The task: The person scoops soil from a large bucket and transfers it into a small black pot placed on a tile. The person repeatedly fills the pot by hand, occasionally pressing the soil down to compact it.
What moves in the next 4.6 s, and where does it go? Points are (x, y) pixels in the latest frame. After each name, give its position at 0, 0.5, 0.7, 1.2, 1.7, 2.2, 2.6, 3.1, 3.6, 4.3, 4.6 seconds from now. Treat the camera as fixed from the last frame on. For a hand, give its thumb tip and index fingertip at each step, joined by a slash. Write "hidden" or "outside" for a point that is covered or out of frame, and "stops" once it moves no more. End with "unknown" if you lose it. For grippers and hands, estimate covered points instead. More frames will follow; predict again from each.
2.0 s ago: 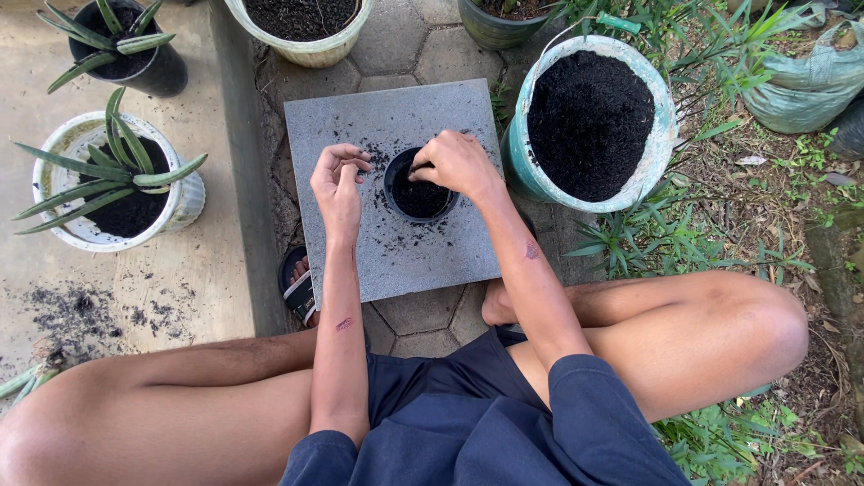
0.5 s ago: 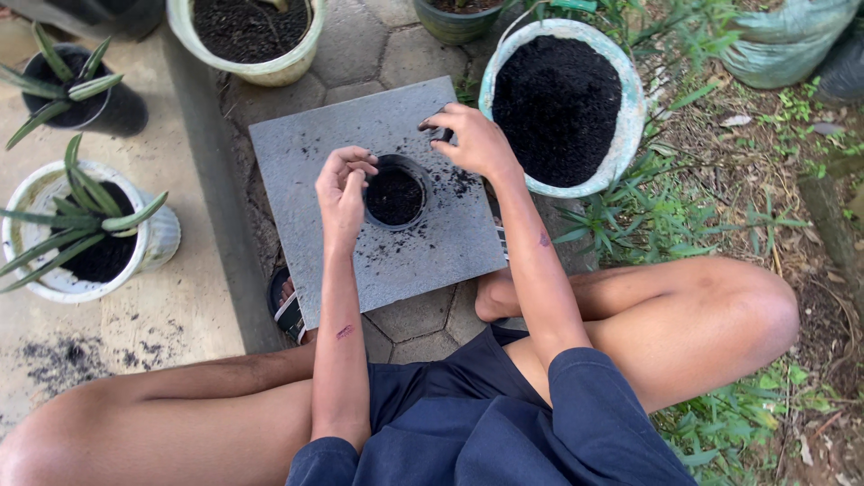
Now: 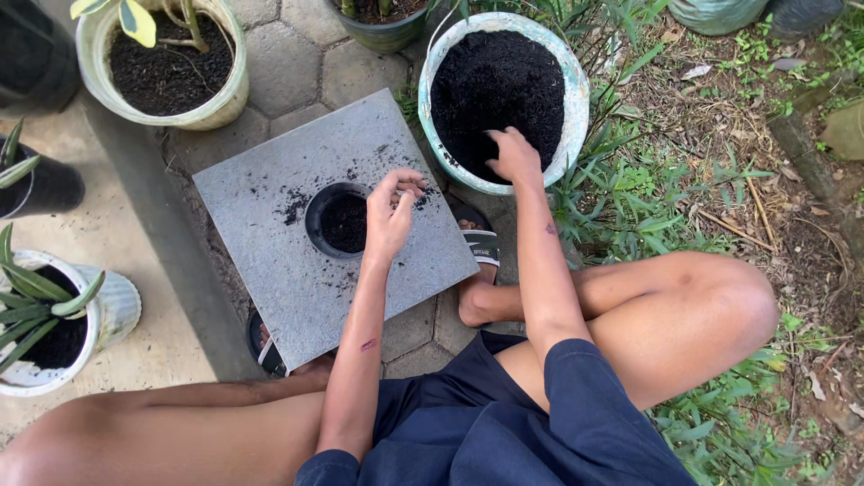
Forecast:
handful of dark soil: hidden hidden hidden hidden (486, 147) (413, 126) (331, 198) (325, 218) hidden hidden hidden
left hand: (407, 192)/(421, 178) (415, 187)/(430, 176) (415, 186)/(429, 176) (409, 185)/(424, 174) (381, 191)/(395, 178) (309, 211)/(321, 194) (265, 240)/(271, 220) (258, 240)/(266, 220) (239, 190)/(249, 169) (367, 50)/(391, 32) (411, 57)/(429, 52)
right hand: (487, 165)/(486, 135) (473, 176)/(471, 152) (472, 175)/(473, 156) (481, 176)/(480, 162) (478, 156)/(479, 145) (405, 143)/(400, 128) (329, 213)/(323, 201) (324, 226)/(315, 219) (324, 213)/(326, 211) (481, 90)/(479, 87) (496, 142)/(476, 129)

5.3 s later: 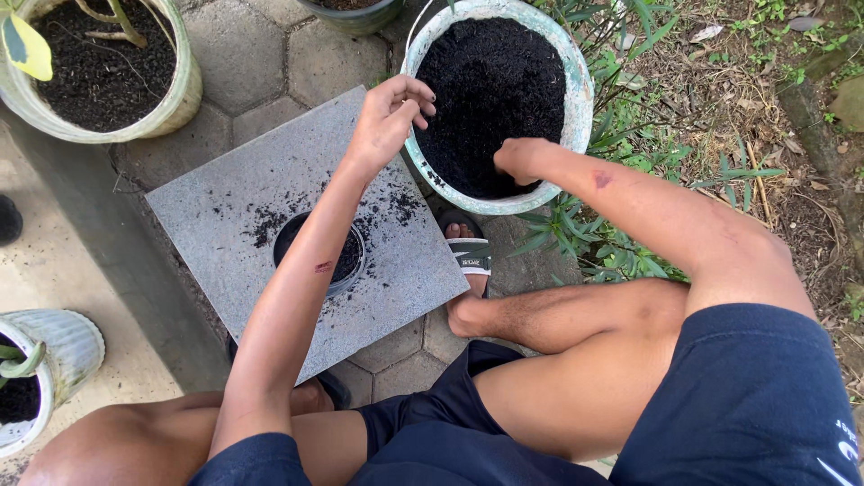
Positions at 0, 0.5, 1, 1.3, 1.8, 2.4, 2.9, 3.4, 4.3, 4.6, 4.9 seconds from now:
handful of dark soil: hidden (509, 157) (404, 140) (303, 244) (303, 256) (308, 260) hidden hidden hidden hidden hidden
left hand: (412, 105)/(433, 101) (395, 106)/(419, 97) (201, 132)/(228, 125) (188, 264)/(213, 248) (247, 266)/(265, 255) (277, 255)/(289, 240) (289, 268)/(296, 270) (320, 314)/(321, 268) (316, 307)/(308, 256) (317, 320)/(324, 275) (320, 301)/(328, 273)
right hand: (520, 178)/(510, 174) (510, 169)/(502, 158) (403, 151)/(396, 144) (308, 257)/(294, 255) (303, 265)/(290, 253) (307, 265)/(298, 256) (322, 270)/(321, 265) (347, 301)/(336, 255) (369, 306)/(341, 263) (346, 277)/(339, 268) (338, 280)/(340, 281)

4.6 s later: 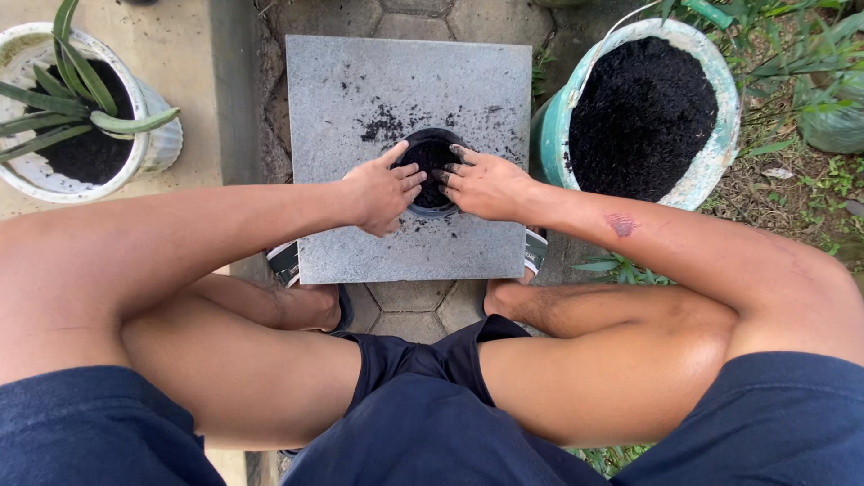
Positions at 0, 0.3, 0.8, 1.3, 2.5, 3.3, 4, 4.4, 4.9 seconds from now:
left hand: (397, 224)/(419, 188) (404, 210)/(419, 189) (401, 218)/(419, 196) (400, 220)/(419, 195) (397, 237)/(425, 174) (391, 247)/(430, 196) (396, 240)/(431, 198) (455, 197)/(469, 168) (519, 164)/(532, 140)
right hand: (452, 198)/(448, 187) (449, 196)/(450, 198) (453, 187)/(447, 176) (459, 190)/(460, 193) (466, 187)/(445, 164) (453, 182)/(450, 184) (452, 196)/(455, 199) (506, 180)/(499, 170) (626, 171)/(626, 149)

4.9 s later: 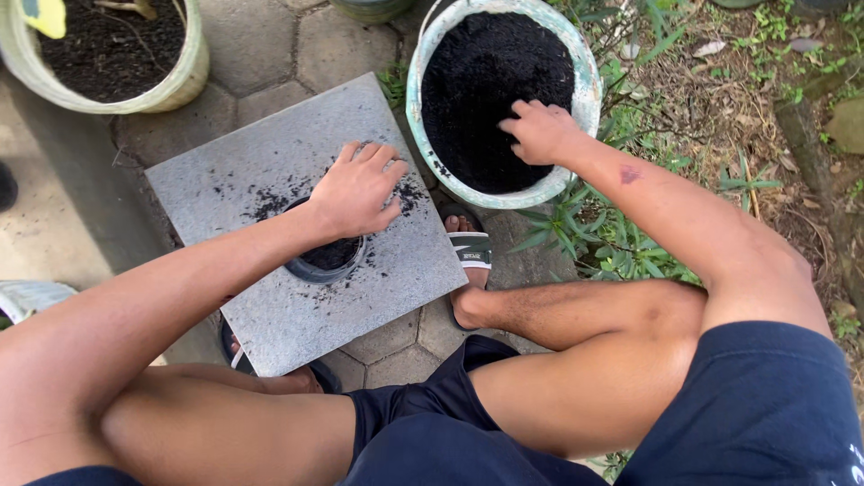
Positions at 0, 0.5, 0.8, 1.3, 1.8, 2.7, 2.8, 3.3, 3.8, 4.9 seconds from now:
handful of dark soil: hidden hidden (523, 163) (499, 124) (365, 158) (307, 231) (310, 233) hidden hidden hidden
left hand: (395, 203)/(397, 175) (399, 200)/(403, 175) (397, 202)/(400, 178) (390, 203)/(391, 172) (306, 222)/(302, 193) (288, 250)/(285, 223) (290, 251)/(287, 225) (289, 252)/(288, 226) (289, 255)/(289, 230) (311, 294)/(321, 259)
right hand: (514, 150)/(506, 129) (531, 177)/(523, 166) (526, 172)/(517, 163) (495, 129)/(484, 120) (363, 168)/(348, 161) (308, 232)/(295, 228) (307, 233)/(296, 229) (313, 239)/(301, 241) (319, 251)/(312, 246) (360, 273)/(367, 252)

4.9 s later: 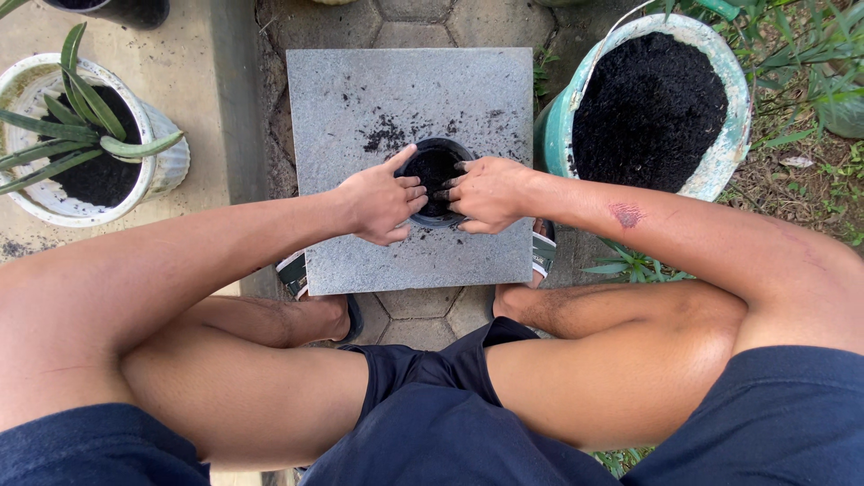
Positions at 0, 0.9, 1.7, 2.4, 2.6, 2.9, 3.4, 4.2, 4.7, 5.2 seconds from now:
handful of dark soil: hidden hidden hidden hidden (622, 189) (649, 154) (531, 147) (439, 173) hidden hidden
left hand: (408, 226)/(423, 199) (409, 247)/(438, 214) (521, 168)/(532, 154) (550, 151)/(556, 138) (555, 148)/(562, 135) (558, 144)/(564, 132) (458, 146)/(464, 131) (389, 172)/(401, 159) stops
right hand: (458, 225)/(468, 209) (466, 221)/(469, 207) (618, 170)/(611, 145) (609, 209)/(605, 197) (613, 195)/(611, 183) (638, 157)/(630, 144) (524, 155)/(512, 140) (437, 181)/(427, 168) (428, 180)/(410, 175) (439, 190)/(435, 193)

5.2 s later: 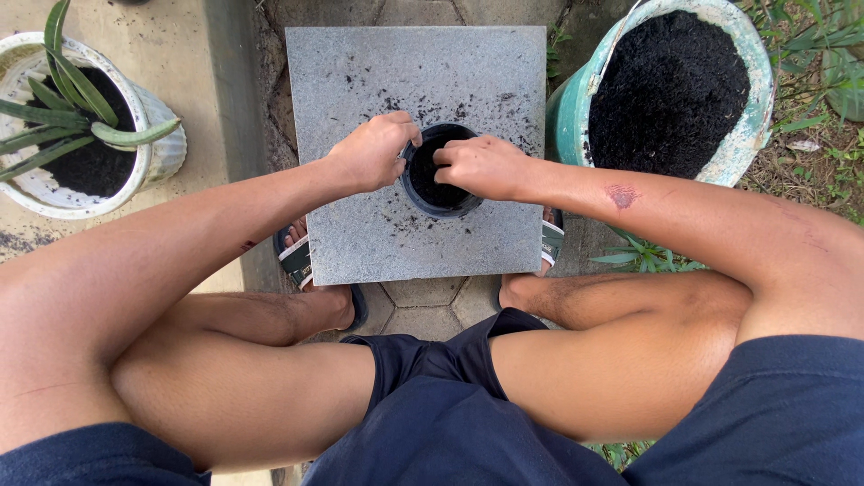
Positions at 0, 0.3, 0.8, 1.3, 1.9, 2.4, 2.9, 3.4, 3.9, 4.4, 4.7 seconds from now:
left hand: (401, 160)/(413, 145) (402, 159)/(414, 144) (402, 159)/(413, 143) (399, 159)/(409, 144) (400, 159)/(411, 144) (400, 160)/(411, 144) (401, 161)/(419, 134) (400, 160)/(417, 130) (401, 162)/(419, 129) (424, 143)/(433, 120) (448, 132)/(455, 113)
right hand: (451, 176)/(447, 180) (449, 187)/(443, 192) (472, 177)/(470, 186) (445, 186)/(440, 190) (441, 174)/(429, 178) (464, 194)/(450, 200) (469, 178)/(466, 180) (455, 183)/(441, 173) (452, 178)/(440, 169) (461, 161)/(446, 160) (502, 125)/(490, 123)

